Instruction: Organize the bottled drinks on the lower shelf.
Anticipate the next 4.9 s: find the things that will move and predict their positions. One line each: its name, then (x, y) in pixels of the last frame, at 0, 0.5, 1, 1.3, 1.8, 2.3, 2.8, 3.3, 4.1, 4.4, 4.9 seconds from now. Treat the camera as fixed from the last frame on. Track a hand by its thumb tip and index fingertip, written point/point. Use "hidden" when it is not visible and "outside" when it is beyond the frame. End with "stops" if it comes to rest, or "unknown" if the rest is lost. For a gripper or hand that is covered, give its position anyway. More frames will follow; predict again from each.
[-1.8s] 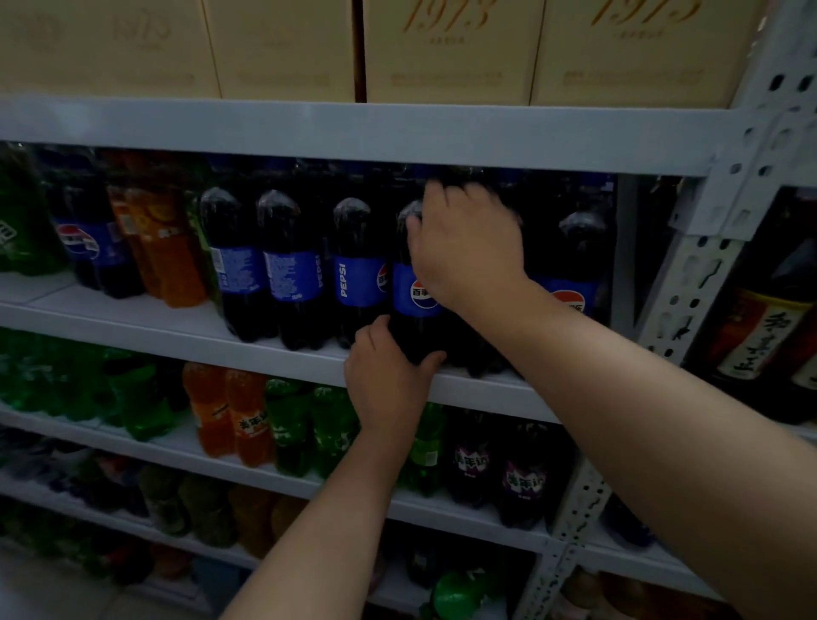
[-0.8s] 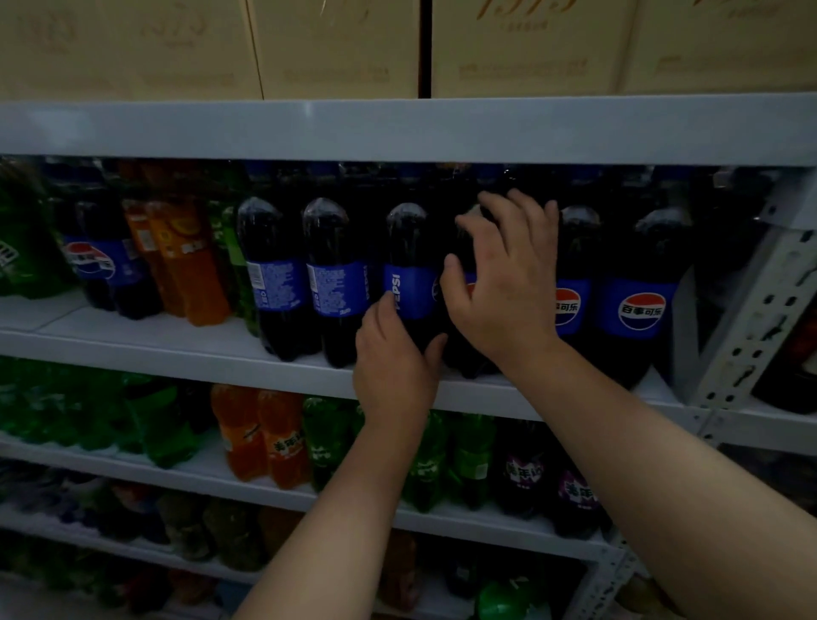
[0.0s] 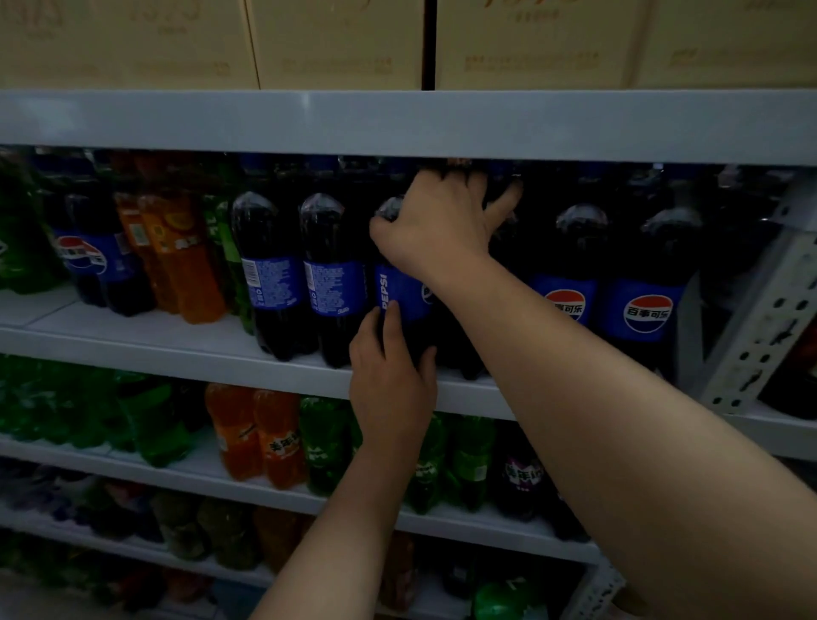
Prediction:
left hand: (429, 352)/(389, 308) (435, 363)/(376, 294) (417, 371)/(377, 320) (422, 370)/(383, 322) (370, 336)/(304, 301) (365, 346)/(304, 306) (340, 352)/(297, 302) (366, 338)/(296, 302) (349, 361)/(304, 319) (353, 349)/(298, 308) (346, 358)/(298, 318)
right hand: (379, 218)/(411, 204) (355, 212)/(420, 198) (366, 212)/(420, 210) (381, 221)/(428, 197) (305, 207)/(338, 185) (278, 219)/(333, 195) (294, 222)/(337, 206) (291, 211)/(326, 207) (275, 216)/(338, 208) (278, 216)/(340, 211) (277, 218)/(346, 199)

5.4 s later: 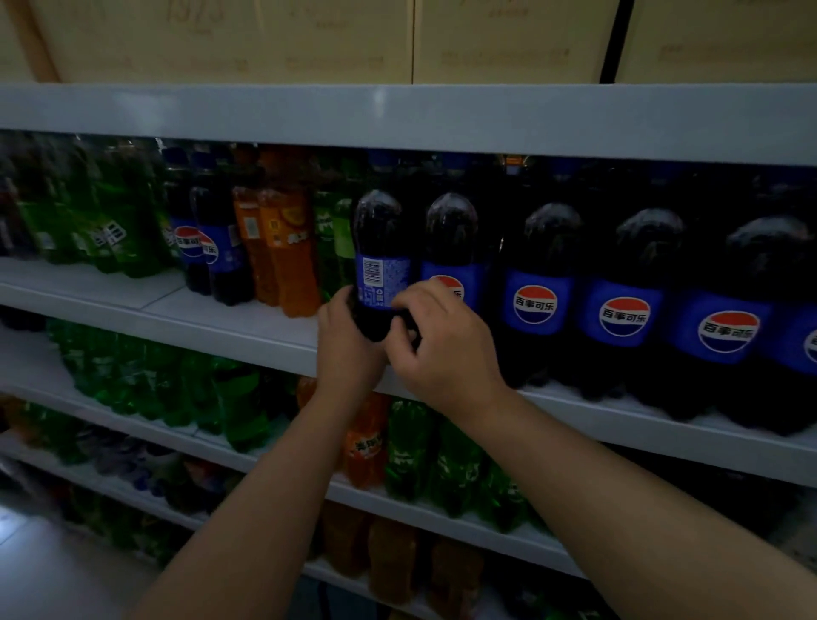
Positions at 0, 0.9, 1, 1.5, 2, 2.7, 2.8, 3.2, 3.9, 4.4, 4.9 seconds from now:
large blue-label Pepsi bottle: (382, 266) (383, 268) (383, 267) (386, 270) (381, 269) (383, 271) (383, 271) (385, 282) stops
green Mirinda bottle: (508, 496) (508, 496) (508, 496) (508, 496) (508, 496) (508, 496) (508, 496) (508, 496) (526, 467) (522, 473) (522, 477)
left hand: (401, 318)/(362, 285) (393, 348)/(373, 292) (396, 351)/(364, 293) (393, 330)/(358, 286) (381, 327)/(366, 288) (389, 324)/(369, 287) (398, 327)/(361, 286) (391, 363)/(359, 333) (542, 482)/(489, 460) (525, 486)/(490, 476) (523, 487)/(484, 483)
right hand: (396, 317)/(399, 303) (380, 331)/(388, 294) (389, 332)/(392, 302) (424, 328)/(410, 321) (458, 355)/(441, 354) (440, 403)/(427, 406) (438, 433)/(429, 431) (500, 509)/(499, 492) (576, 446)/(587, 455) (560, 447)/(583, 444) (558, 457)/(596, 463)

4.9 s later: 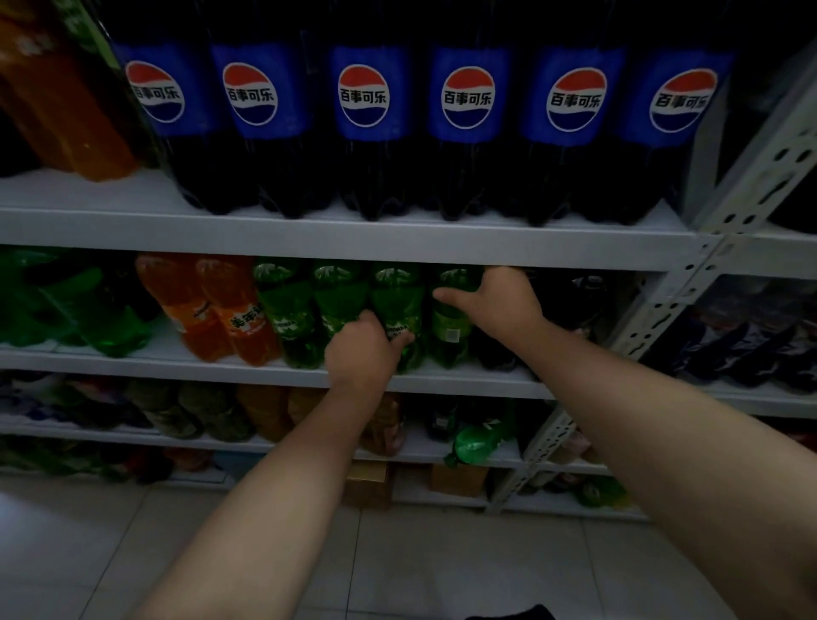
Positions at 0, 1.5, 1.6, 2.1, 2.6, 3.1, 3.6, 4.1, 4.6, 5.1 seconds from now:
left hand: (408, 329)/(369, 332) (471, 334)/(433, 320) (467, 335)/(433, 335) (470, 342)/(433, 330) (470, 339)/(430, 315) (400, 356)/(384, 337) (389, 352)/(392, 315) (399, 354)/(402, 319) (396, 350)/(397, 310) (390, 344)/(395, 309)
right hand: (432, 290)/(470, 291) (441, 291)/(451, 281) (449, 290)/(463, 300) (442, 289)/(456, 298) (437, 277)/(453, 269) (446, 333)/(447, 309) (382, 386)/(416, 327) (384, 371)/(419, 321) (395, 373)/(416, 311) (399, 386)/(417, 322)

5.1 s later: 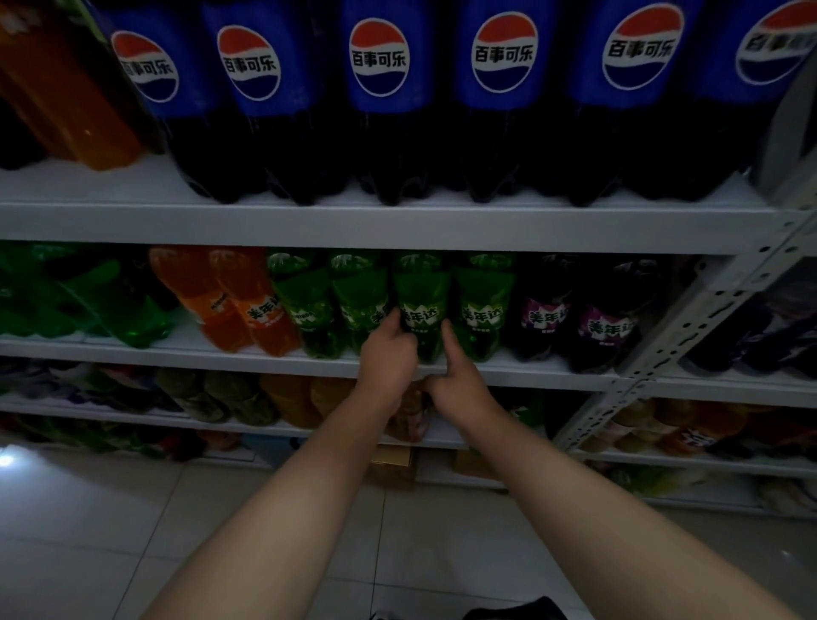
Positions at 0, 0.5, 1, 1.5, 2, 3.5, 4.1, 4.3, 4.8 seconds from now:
left hand: (413, 336)/(418, 298) (353, 329)/(357, 313) (342, 337)/(357, 309) (347, 327)/(361, 317) (290, 330)/(290, 311) (285, 331)/(294, 291) (288, 332)/(295, 292) (272, 328)/(282, 308) (216, 311)/(193, 279)
right hand: (423, 380)/(441, 312) (348, 373)/(385, 326) (350, 377)/(382, 319) (345, 378)/(379, 323) (334, 370)/(348, 327) (289, 383)/(322, 319) (287, 380)/(322, 314) (290, 372)/(313, 319) (259, 383)/(253, 360)

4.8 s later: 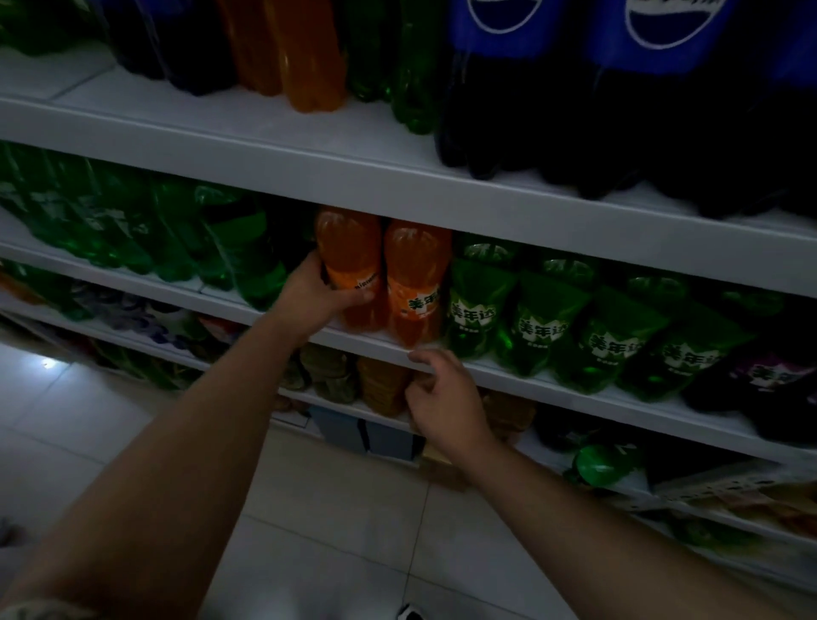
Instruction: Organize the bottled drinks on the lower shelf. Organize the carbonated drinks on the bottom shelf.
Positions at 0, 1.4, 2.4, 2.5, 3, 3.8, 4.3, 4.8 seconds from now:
green 7up bottle: (606, 461) (606, 461) (606, 461) (606, 461) (606, 461) (606, 461) (617, 464) (640, 450)
left hand: (375, 294)/(346, 251) (339, 292)/(337, 254) (364, 309)/(352, 264) (365, 308)/(354, 263) (361, 374)/(335, 342) (559, 470)/(546, 445) (603, 430)/(579, 404) (603, 441)/(581, 408)
right hand: (412, 382)/(405, 355) (397, 368)/(398, 350) (419, 382)/(420, 383) (422, 388)/(424, 388) (490, 479)/(494, 468) (610, 496)/(600, 450) (626, 491)/(623, 445) (635, 458)/(658, 429)

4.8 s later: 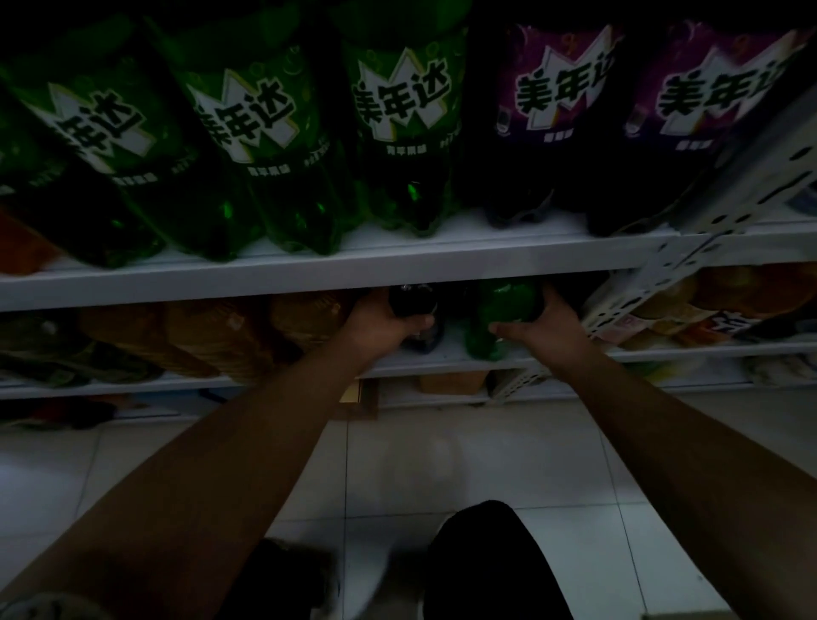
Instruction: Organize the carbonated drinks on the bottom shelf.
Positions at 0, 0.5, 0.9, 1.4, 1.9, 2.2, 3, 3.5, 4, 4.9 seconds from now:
green 7up bottle: (502, 314) (495, 317) (495, 315) (490, 318) (491, 314) (493, 314) (493, 316) (494, 316) (488, 321) (481, 335)
pink-label juice bottle: (310, 321) (310, 321) (310, 321) (310, 321) (310, 321) (310, 321) (310, 321) (310, 321) (310, 321) (325, 332)
left hand: (439, 318)/(415, 285) (439, 324)/(423, 284) (431, 308)/(417, 271) (446, 362)/(408, 300) (453, 360)/(409, 294) (434, 336)/(402, 294) (442, 352)/(409, 301) (443, 352)/(411, 299) (446, 353)/(414, 302) (323, 363)/(295, 325)
right hand: (487, 326)/(515, 280) (479, 342)/(500, 291) (476, 351)/(501, 303) (466, 354)/(495, 306) (469, 344)/(494, 306) (472, 345)/(496, 311) (474, 349)/(494, 309) (471, 344)/(498, 308) (464, 353)/(493, 314) (368, 316)/(341, 315)

